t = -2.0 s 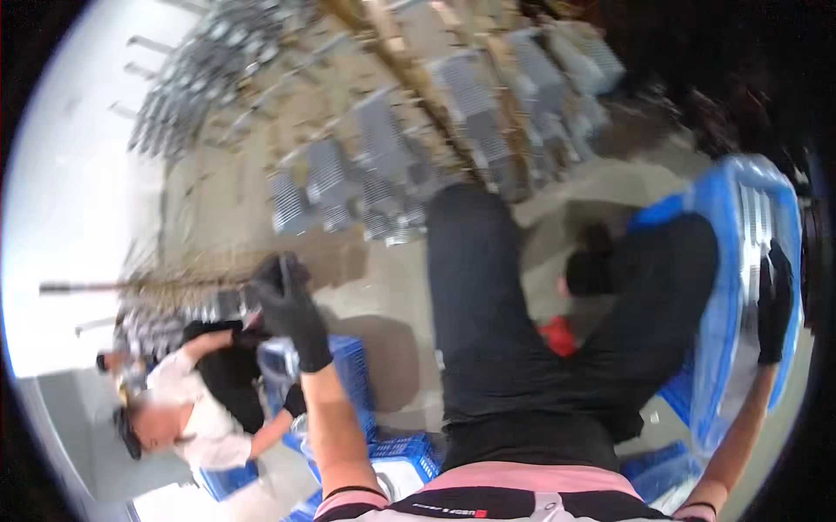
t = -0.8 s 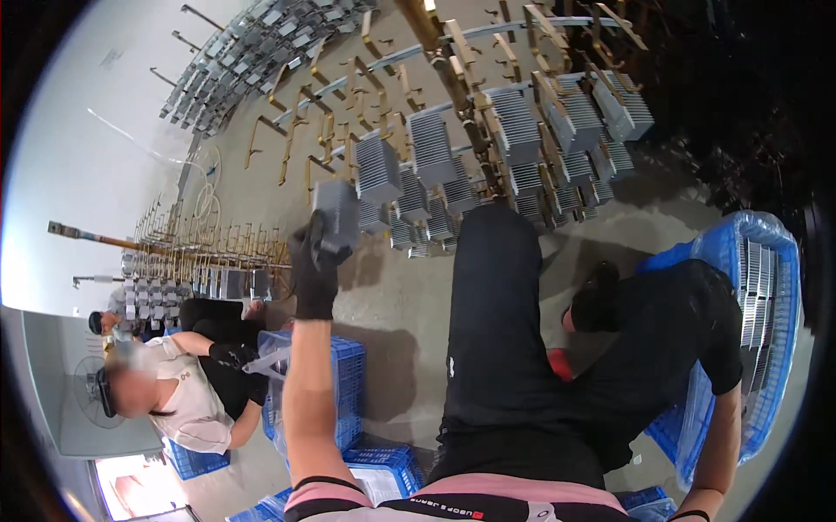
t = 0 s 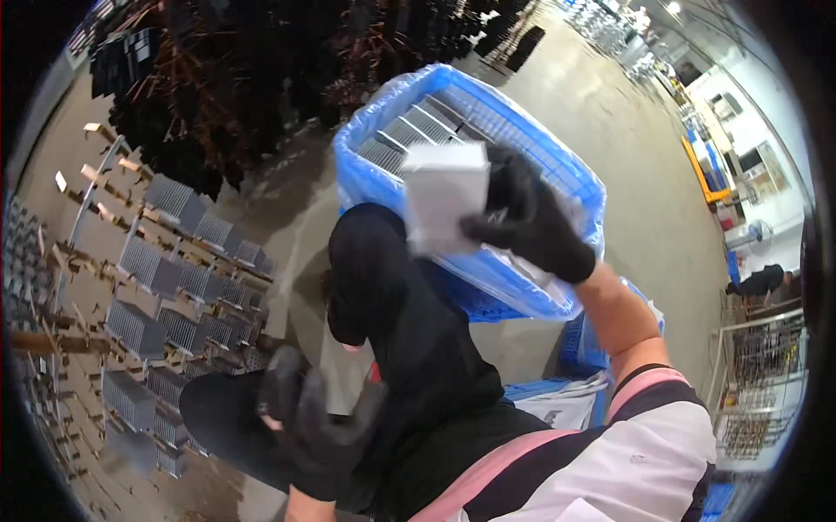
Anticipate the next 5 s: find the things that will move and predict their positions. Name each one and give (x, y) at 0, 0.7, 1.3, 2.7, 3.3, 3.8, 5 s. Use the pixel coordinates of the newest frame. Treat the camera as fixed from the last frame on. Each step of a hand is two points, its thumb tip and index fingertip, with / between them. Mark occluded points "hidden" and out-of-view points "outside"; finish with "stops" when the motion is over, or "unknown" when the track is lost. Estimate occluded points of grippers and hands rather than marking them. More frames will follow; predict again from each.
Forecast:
silver finned heat sink: (445, 196) (505, 184) hidden hidden hidden (507, 188) (507, 188)
silver finned heat sink: (128, 450) (128, 450) (128, 450) (171, 475) (488, 157) (489, 202) hidden
left hand: (365, 388)/(317, 365) (224, 410)/(187, 405) (166, 498)/(167, 502) (198, 489)/(194, 492) (328, 382)/(286, 362) (286, 373)/(251, 357) (136, 402)/(142, 420)
right hand: (464, 234)/(464, 162) (507, 205)/(506, 170) (385, 238)/(360, 220) (358, 332)/(316, 314) (497, 186)/(507, 123) (492, 226)/(490, 188) (369, 247)/(350, 230)

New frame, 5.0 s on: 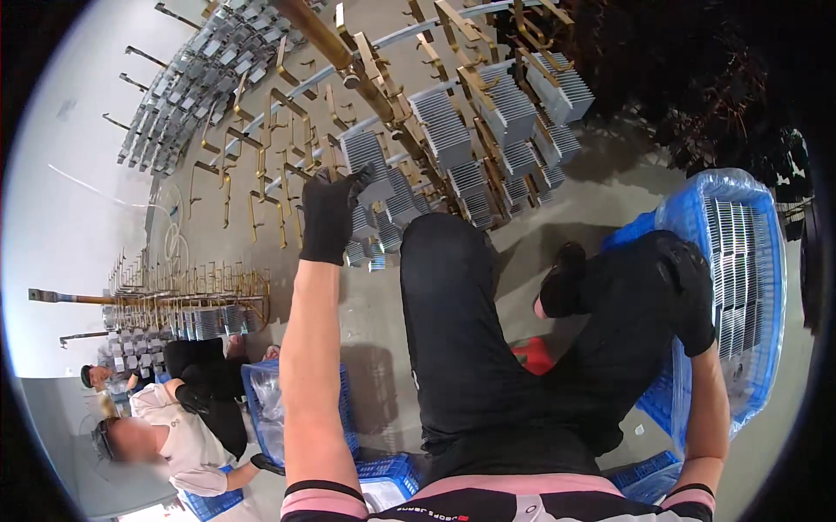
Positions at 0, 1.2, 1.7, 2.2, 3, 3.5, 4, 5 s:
silver finned heat sink: (367, 163) (369, 163) (387, 205) (688, 301) (714, 331) (712, 327) hidden hidden
left hand: (368, 175)/(352, 191) (373, 171)/(367, 160) (399, 256)/(375, 224) (608, 377)/(613, 327) (547, 275)/(544, 251) (526, 272)/(525, 251) (530, 284)/(534, 266) (322, 232)/(318, 242)
right hand: (664, 271)/(664, 247) (669, 263)/(671, 242) (659, 289)/(658, 261) (668, 344)/(707, 277) (697, 344)/(717, 316) (699, 337)/(719, 305) (703, 321)/(705, 314) (725, 288)/(732, 262)

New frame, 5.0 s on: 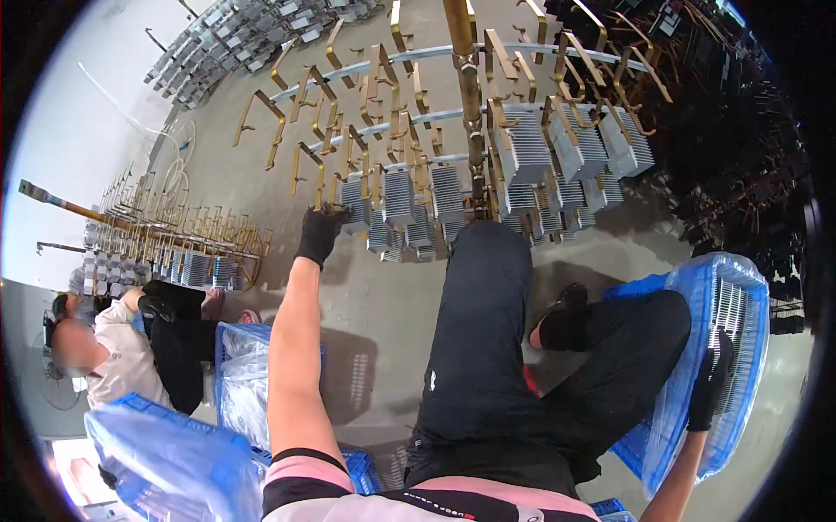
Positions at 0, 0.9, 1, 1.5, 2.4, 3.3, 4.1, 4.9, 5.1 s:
silver finned heat sink: (354, 206) (356, 196) (328, 202) (391, 223) (686, 344) (715, 427) (712, 423) hidden hidden
left hand: (352, 207)/(343, 216) (340, 228)/(333, 210) (328, 231)/(324, 213) unknown
right hand: (712, 355)/(723, 334) (707, 360)/(726, 340) (698, 351)/(718, 330) (696, 349)/(719, 326) (666, 375)/(709, 328) (706, 436)/(725, 424) (705, 436)/(720, 423) (656, 463)/(667, 459) (692, 437)/(699, 430)

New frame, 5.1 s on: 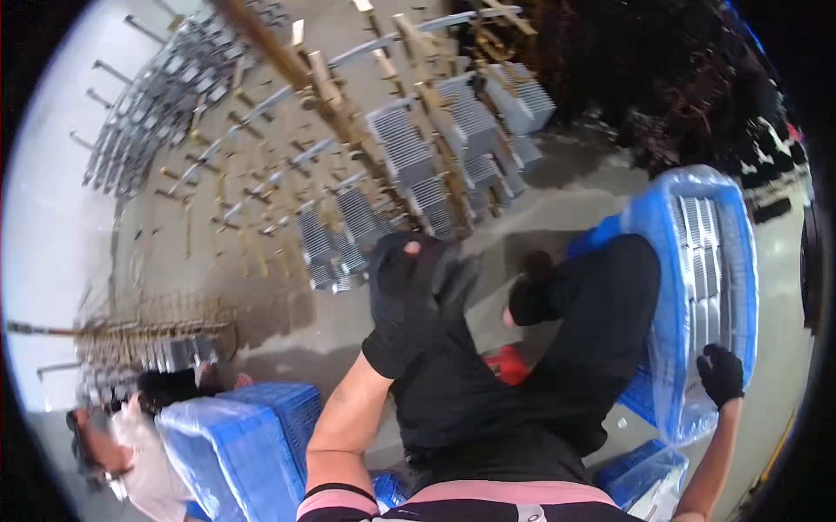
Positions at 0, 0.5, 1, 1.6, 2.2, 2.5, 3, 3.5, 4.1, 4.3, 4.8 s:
silver finned heat sink: (315, 235) (315, 235) (322, 233) (322, 246) (557, 299) (707, 300) (713, 357) (716, 345) hidden hidden hidden
left hand: (452, 269)/(448, 254) (305, 254)/(300, 267) (330, 236)/(311, 247) (315, 256)/(307, 264) (520, 359)/(504, 327) (540, 337)/(542, 296) (480, 268)/(473, 232) (470, 265)/(466, 238) (363, 183)/(353, 194) (397, 163)/(375, 168) (401, 161)/(385, 163)
right hand: (701, 361)/(707, 350) (674, 255)/(671, 233) (652, 255)/(647, 229) (634, 277)/(628, 248) (550, 368)/(570, 275) (694, 335)/(718, 283) (706, 379)/(728, 350) (710, 366)/(717, 342) (669, 293)/(674, 267) (657, 286)/(658, 262) (650, 288)/(653, 266)

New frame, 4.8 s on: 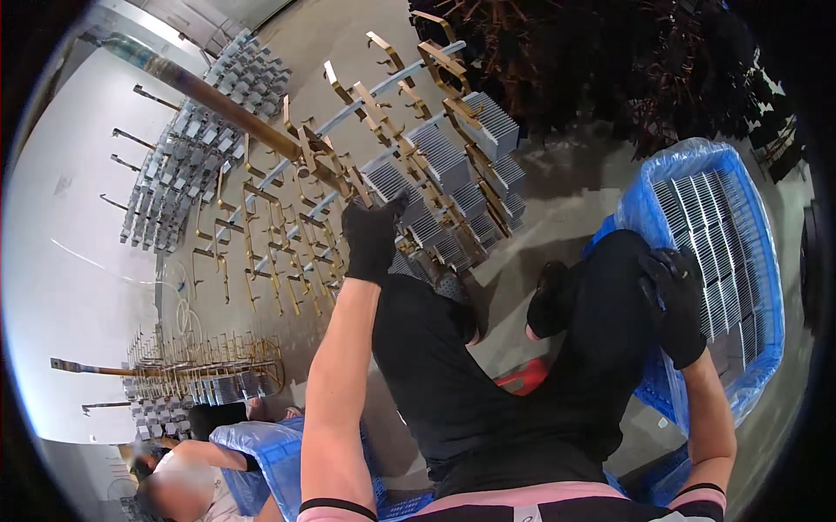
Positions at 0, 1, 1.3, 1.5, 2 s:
silver finned heat sink: (391, 188) (412, 186) (393, 191) (409, 199) (615, 298)
left hand: (399, 201)/(387, 204) (410, 196)/(389, 208) (400, 207)/(377, 193) (404, 217)/(386, 206) (548, 346)/(537, 319)
right hand: (651, 281)/(650, 258) (651, 278)/(650, 258) (644, 281)/(643, 259) (651, 293)/(649, 269) (607, 373)/(637, 294)

